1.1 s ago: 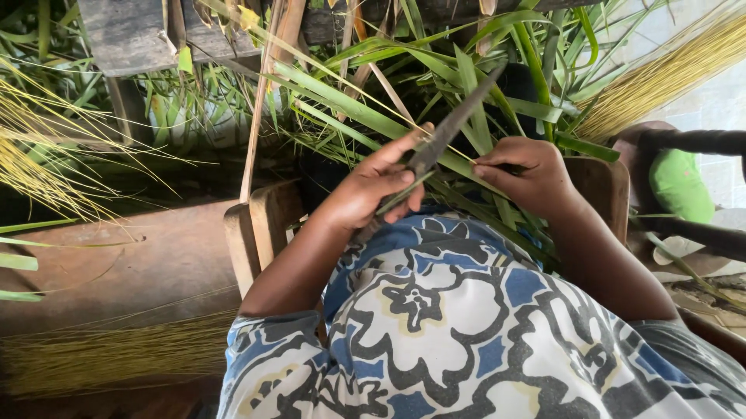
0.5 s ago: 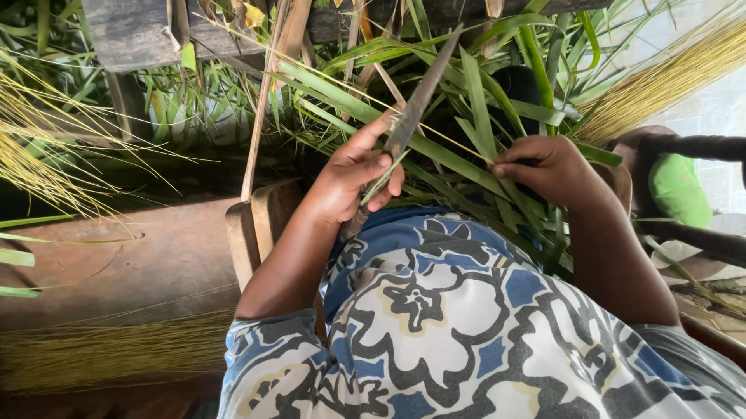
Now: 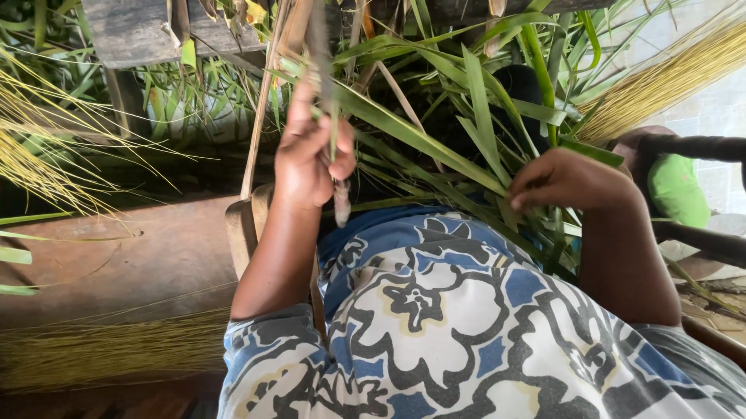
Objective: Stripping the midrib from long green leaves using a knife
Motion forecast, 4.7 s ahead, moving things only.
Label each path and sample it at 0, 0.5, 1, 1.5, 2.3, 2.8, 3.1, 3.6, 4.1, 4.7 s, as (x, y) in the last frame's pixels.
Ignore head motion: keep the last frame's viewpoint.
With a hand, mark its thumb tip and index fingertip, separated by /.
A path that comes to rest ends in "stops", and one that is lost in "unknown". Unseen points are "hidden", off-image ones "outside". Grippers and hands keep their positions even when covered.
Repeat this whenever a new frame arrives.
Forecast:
long metal knife: (328, 102) (363, 105) (468, 189) (468, 188) (413, 139) (456, 166) (441, 160) (431, 158) (393, 121) (462, 169)
thin yellow leaf midrib: (408, 132) (430, 137) (458, 145) (470, 162) (464, 150) (447, 141) (452, 144) (448, 144) (446, 134) (454, 140)
left hand: (329, 121)/(315, 69) (365, 138)/(360, 89) (448, 210)/(474, 167) (445, 209)/(474, 160) (397, 164)/(411, 111) (433, 188)/(451, 147) (423, 180)/(441, 135) (418, 173)/(433, 128) (387, 145)/(389, 98) (442, 193)/(459, 147)
right hand: (516, 207)/(508, 207) (710, 80)/(705, 79) (492, 180)/(513, 179) (481, 184)/(497, 186) (485, 188)/(481, 164) (473, 173)/(483, 145) (480, 165)/(473, 163) (474, 167)/(478, 160) (485, 162)/(488, 161) (478, 167)/(480, 164)

